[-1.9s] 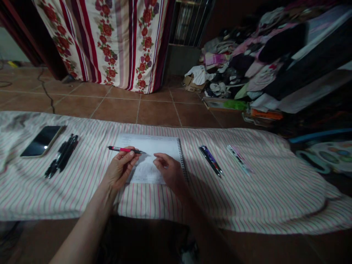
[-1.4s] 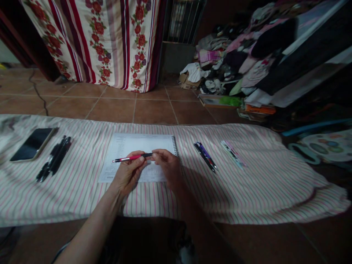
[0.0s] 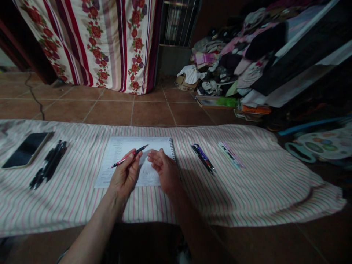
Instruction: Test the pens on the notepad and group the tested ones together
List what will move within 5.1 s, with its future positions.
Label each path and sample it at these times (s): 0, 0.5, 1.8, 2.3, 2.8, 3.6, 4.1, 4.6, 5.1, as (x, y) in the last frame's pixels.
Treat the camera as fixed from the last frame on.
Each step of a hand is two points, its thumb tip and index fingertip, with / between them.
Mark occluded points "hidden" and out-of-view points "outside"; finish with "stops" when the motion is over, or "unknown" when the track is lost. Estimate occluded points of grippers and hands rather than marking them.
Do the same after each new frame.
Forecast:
red and black pen: (130, 155) (135, 158) (137, 161) (144, 156) (147, 159) (139, 162) stops
left hand: (133, 157)/(133, 152) (137, 159)/(138, 153) (142, 159)/(142, 156) (140, 157)/(143, 151) (138, 162)/(140, 161) (137, 170)/(141, 158) (139, 168)/(141, 162) stops
right hand: (161, 149)/(151, 152) (154, 151)/(151, 152) (155, 152)/(151, 154) (160, 150)/(160, 150) (161, 151)/(161, 152) (145, 156)/(143, 157) (146, 156)/(144, 159) (147, 156)/(144, 157) (146, 157)/(146, 154)

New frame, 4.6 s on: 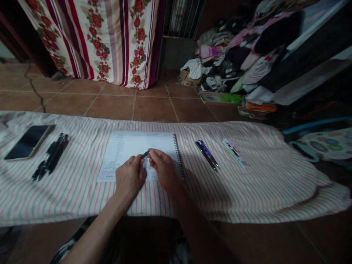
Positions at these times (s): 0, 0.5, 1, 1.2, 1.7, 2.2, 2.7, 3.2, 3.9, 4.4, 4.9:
right hand: (150, 150)/(148, 152) (150, 152)/(149, 149) (150, 153)/(150, 151) (151, 153)/(150, 148) (150, 152)/(150, 153) (152, 151)/(152, 149) (152, 152)/(152, 151) (151, 152)/(152, 153) (152, 151)/(152, 153) (154, 150)/(154, 152) (160, 149)/(159, 150)

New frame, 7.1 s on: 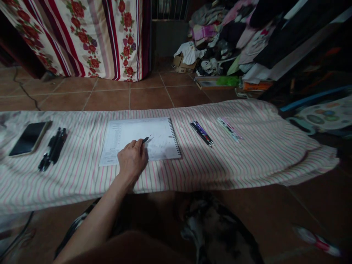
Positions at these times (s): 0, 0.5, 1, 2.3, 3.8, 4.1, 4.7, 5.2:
red and black pen: (143, 142) (139, 140) (134, 139) (140, 139) (142, 139) stops
left hand: (144, 145)/(143, 141) (138, 144)/(137, 140) (133, 144)/(134, 141) (140, 145)/(141, 138) (140, 145)/(142, 140) stops

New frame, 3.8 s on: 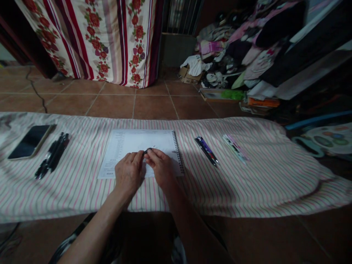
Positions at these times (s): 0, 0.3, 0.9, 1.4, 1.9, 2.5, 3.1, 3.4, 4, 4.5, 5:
right hand: (147, 150)/(148, 150) (148, 149)/(148, 151) (152, 149)/(151, 150) (151, 149)/(151, 151) (151, 149)/(151, 151) (149, 149)/(150, 158) (151, 150)/(152, 161) (151, 150)/(152, 160) (149, 151)/(151, 159) (149, 152)/(148, 154) (149, 151)/(149, 155)

